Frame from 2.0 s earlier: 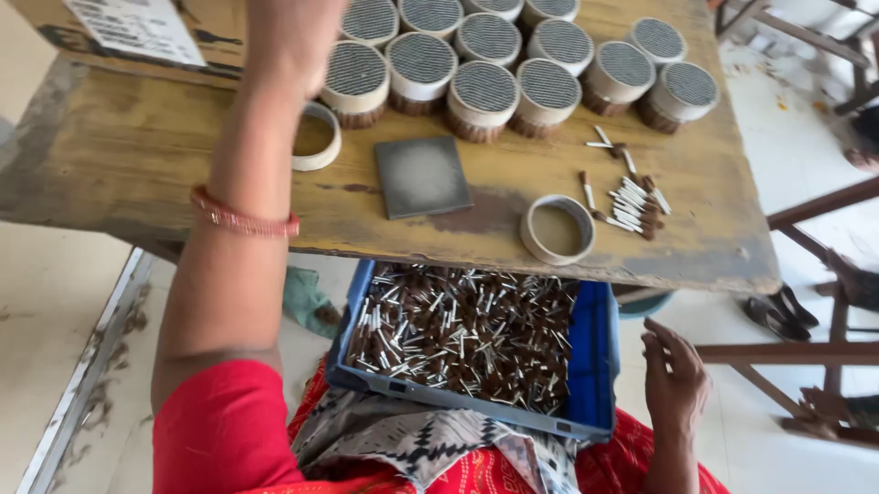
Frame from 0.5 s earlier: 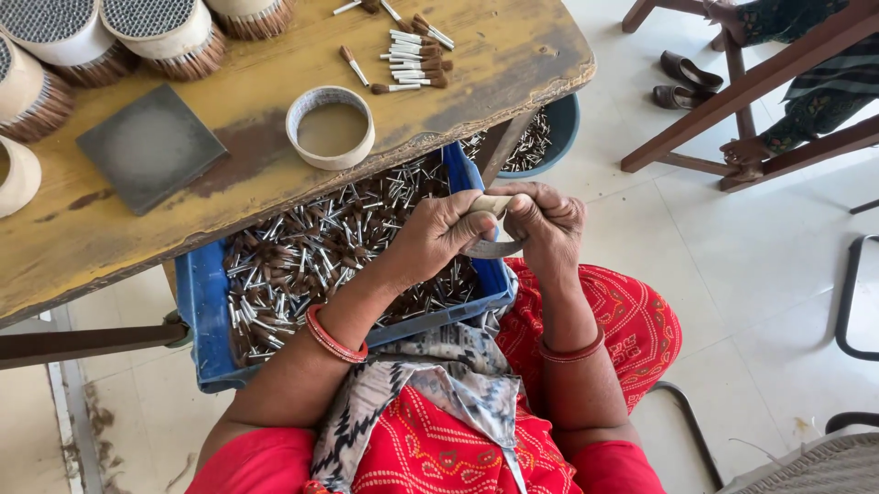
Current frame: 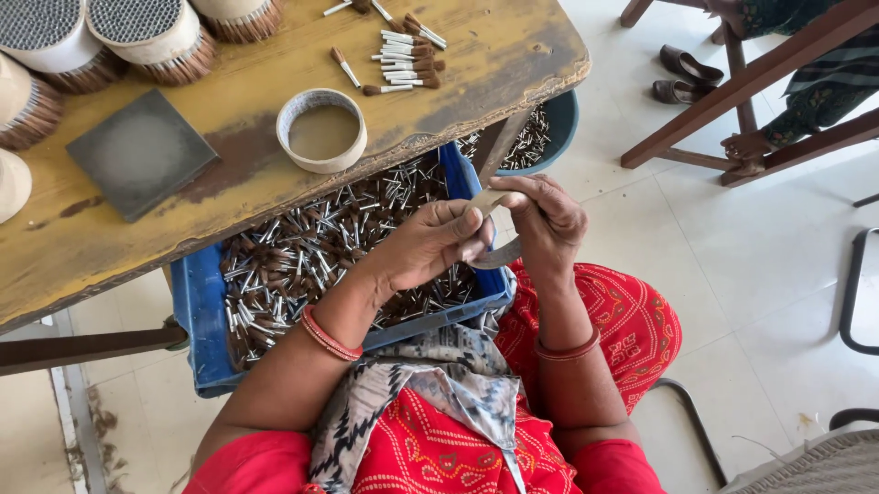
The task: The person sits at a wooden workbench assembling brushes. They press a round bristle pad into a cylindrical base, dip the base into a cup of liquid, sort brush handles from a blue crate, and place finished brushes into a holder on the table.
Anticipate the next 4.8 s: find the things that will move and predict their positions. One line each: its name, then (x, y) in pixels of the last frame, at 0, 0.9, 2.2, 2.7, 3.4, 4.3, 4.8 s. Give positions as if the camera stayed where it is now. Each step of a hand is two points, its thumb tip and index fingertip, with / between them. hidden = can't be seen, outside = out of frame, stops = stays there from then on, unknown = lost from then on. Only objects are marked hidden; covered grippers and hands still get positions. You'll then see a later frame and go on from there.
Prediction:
beige tape ring strip: (494, 229) (480, 221) (489, 226) (492, 236) (500, 240) (514, 242) (492, 268)
left hand: (473, 207)/(492, 225) (489, 200)/(467, 171) (484, 198)/(494, 206) (467, 196)/(495, 239) (470, 204)/(500, 228) (499, 231)/(513, 252) (416, 190)/(449, 209)
right hand: (506, 190)/(499, 180) (494, 176)/(492, 168) (504, 193)/(501, 181) (521, 206)/(505, 199) (500, 216)/(498, 194) (528, 200)/(520, 201) (555, 225)/(553, 221)

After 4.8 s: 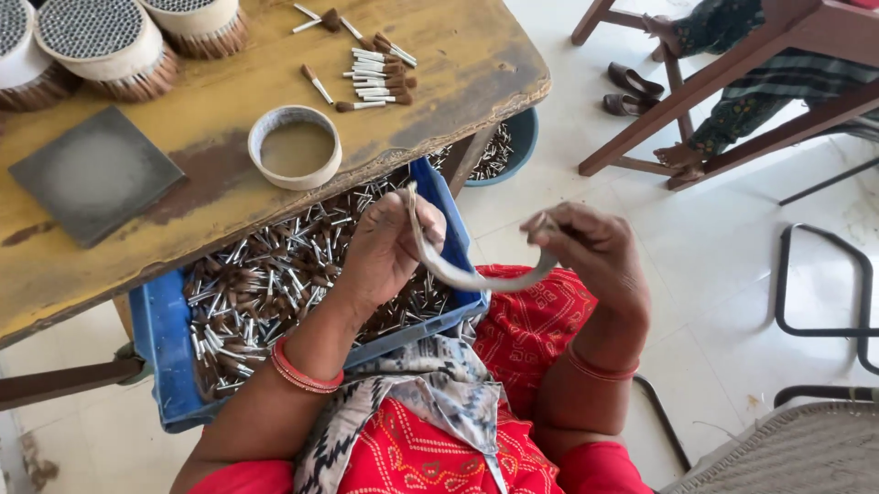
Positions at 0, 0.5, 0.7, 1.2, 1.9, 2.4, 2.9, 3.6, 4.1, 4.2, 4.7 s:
bunch of small brown-bristled brush heads: hidden hidden hidden hidden hidden hidden hidden (352, 243) (374, 241) stops
left hand: (402, 205)/(435, 223) (432, 208)/(448, 233) (439, 210)/(455, 234) (519, 374)/(538, 284) (363, 281)/(344, 226) (353, 225)/(302, 209) (353, 253)/(341, 230) (346, 200)/(385, 206) (402, 254)/(400, 229) (376, 227)/(398, 218) (400, 254)/(389, 227)
right hand: (538, 238)/(535, 234) outside (574, 65)/(595, 8) (597, 136)/(567, 100) (453, 197)/(455, 176) (423, 226)/(422, 192) (430, 224)/(429, 192) (373, 233)/(368, 218) (381, 239)/(371, 230) (392, 222)/(381, 213) (370, 248)/(363, 212)

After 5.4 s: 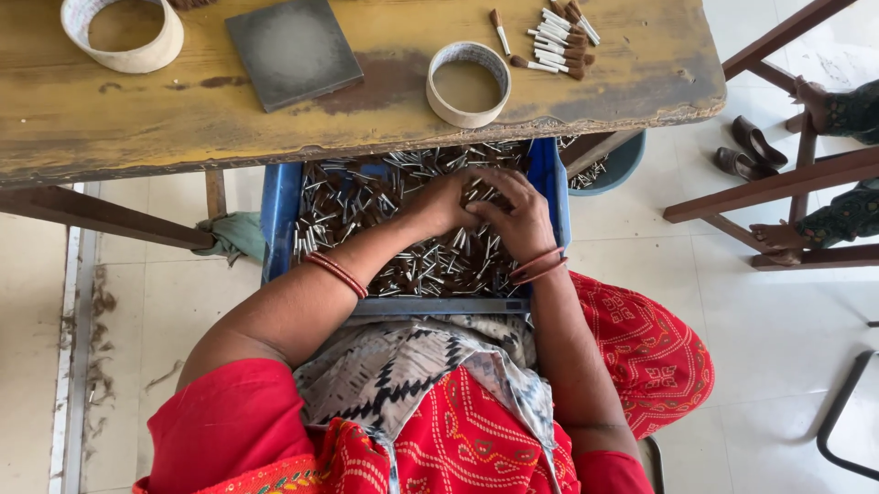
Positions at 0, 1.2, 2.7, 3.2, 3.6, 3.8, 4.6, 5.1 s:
bunch of small brown-bristled brush heads: (475, 193) (450, 194) (463, 180) (463, 191) (456, 188) (449, 185) (464, 189) (447, 184)
left hand: (479, 222)/(482, 179) (469, 164)/(471, 161) (481, 203)/(475, 192) (482, 217)/(496, 189) (472, 184)/(471, 180) (470, 164)/(474, 170) (476, 208)/(477, 194) (459, 154)/(463, 159)
right hand: (473, 207)/(487, 160) (463, 201)/(467, 170) (481, 195)/(475, 184) (441, 225)/(474, 149) (485, 192)/(475, 179) (464, 200)/(461, 183) (475, 195)/(465, 185) (472, 207)/(444, 184)

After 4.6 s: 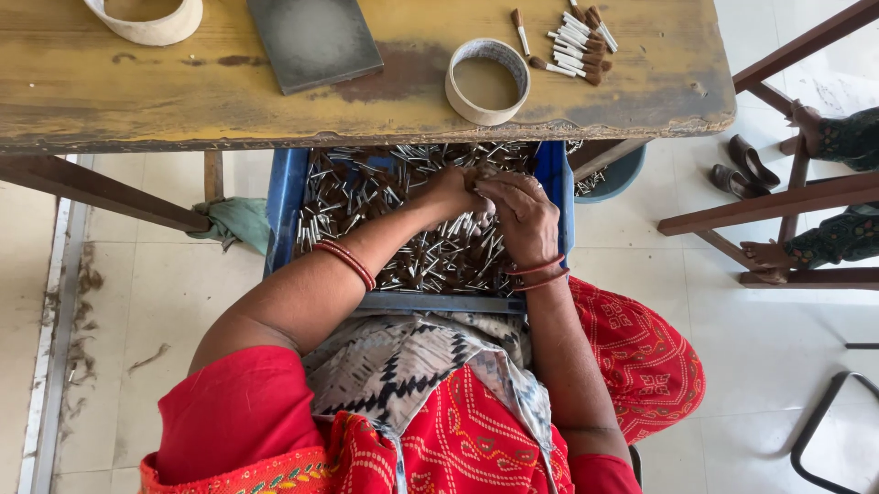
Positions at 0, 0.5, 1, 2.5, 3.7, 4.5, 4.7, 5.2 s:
bunch of small brown-bristled brush heads: (479, 188) (463, 181) (472, 193) (479, 180) (469, 172) (483, 197) (489, 199) (499, 201)
left hand: (488, 209)/(490, 194) (477, 153)/(480, 158) (486, 154)/(500, 178) (498, 206)/(501, 173) (483, 163)/(490, 166) (502, 215)/(513, 192) (502, 221)/(514, 191) (502, 225)/(511, 165)
right hand: (492, 196)/(484, 185) (489, 207)/(464, 181) (493, 199)/(493, 181) (474, 207)/(499, 158) (472, 218)/(462, 203) (462, 229)/(487, 152) (464, 227)/(490, 155) (505, 187)/(504, 177)

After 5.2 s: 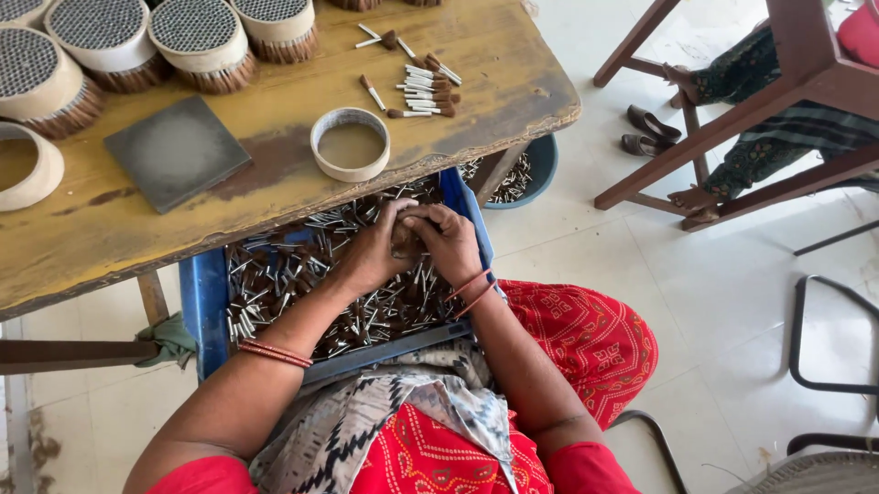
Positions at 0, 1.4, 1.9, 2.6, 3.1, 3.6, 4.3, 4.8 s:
bunch of small brown-bristled brush heads: (407, 236) (389, 226) (387, 217) (383, 217) (378, 217) (390, 230) (390, 222) (405, 233)
left hand: (419, 256)/(407, 200) (407, 245)/(410, 220) (404, 232)/(395, 211) (398, 211)/(398, 202) (397, 214)/(397, 202) (413, 245)/(419, 219) (404, 238)/(393, 203) (416, 254)/(411, 185)
right hand: (406, 222)/(403, 213) (377, 268)/(373, 205) (395, 234)/(389, 219) (408, 221)/(406, 211) (404, 220)/(404, 209) (382, 263)/(374, 197) (386, 233)/(385, 200) (402, 219)/(401, 210)

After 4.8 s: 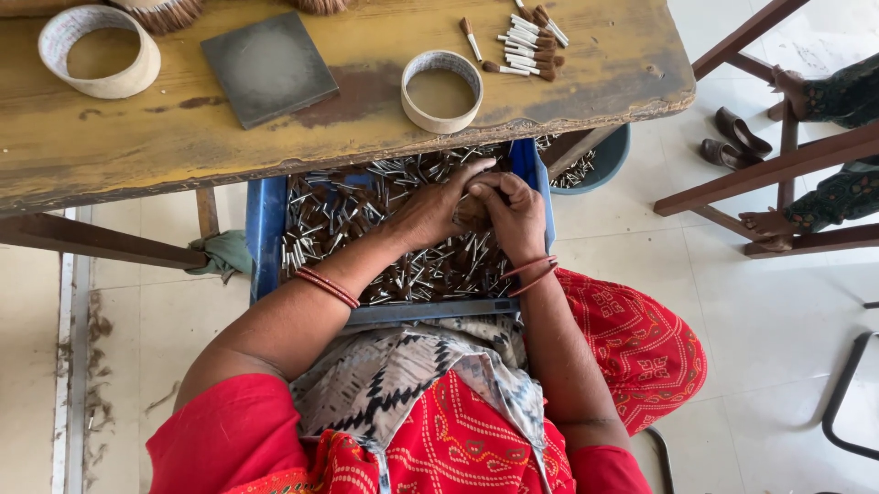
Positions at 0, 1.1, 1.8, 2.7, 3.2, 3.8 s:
bunch of small brown-bristled brush heads: (471, 206) (457, 187) (457, 190) (466, 191) (466, 192) (455, 186)
left hand: (477, 230)/(488, 157) (476, 190)/(475, 175) (465, 207)/(461, 175) (483, 210)/(479, 169) (483, 217)/(481, 192) (474, 210)/(471, 192)
right hand: (472, 190)/(473, 181) (494, 178)/(499, 172) (447, 223)/(460, 164) (491, 180)/(490, 173) (485, 183)/(487, 173) (477, 187)/(477, 172)

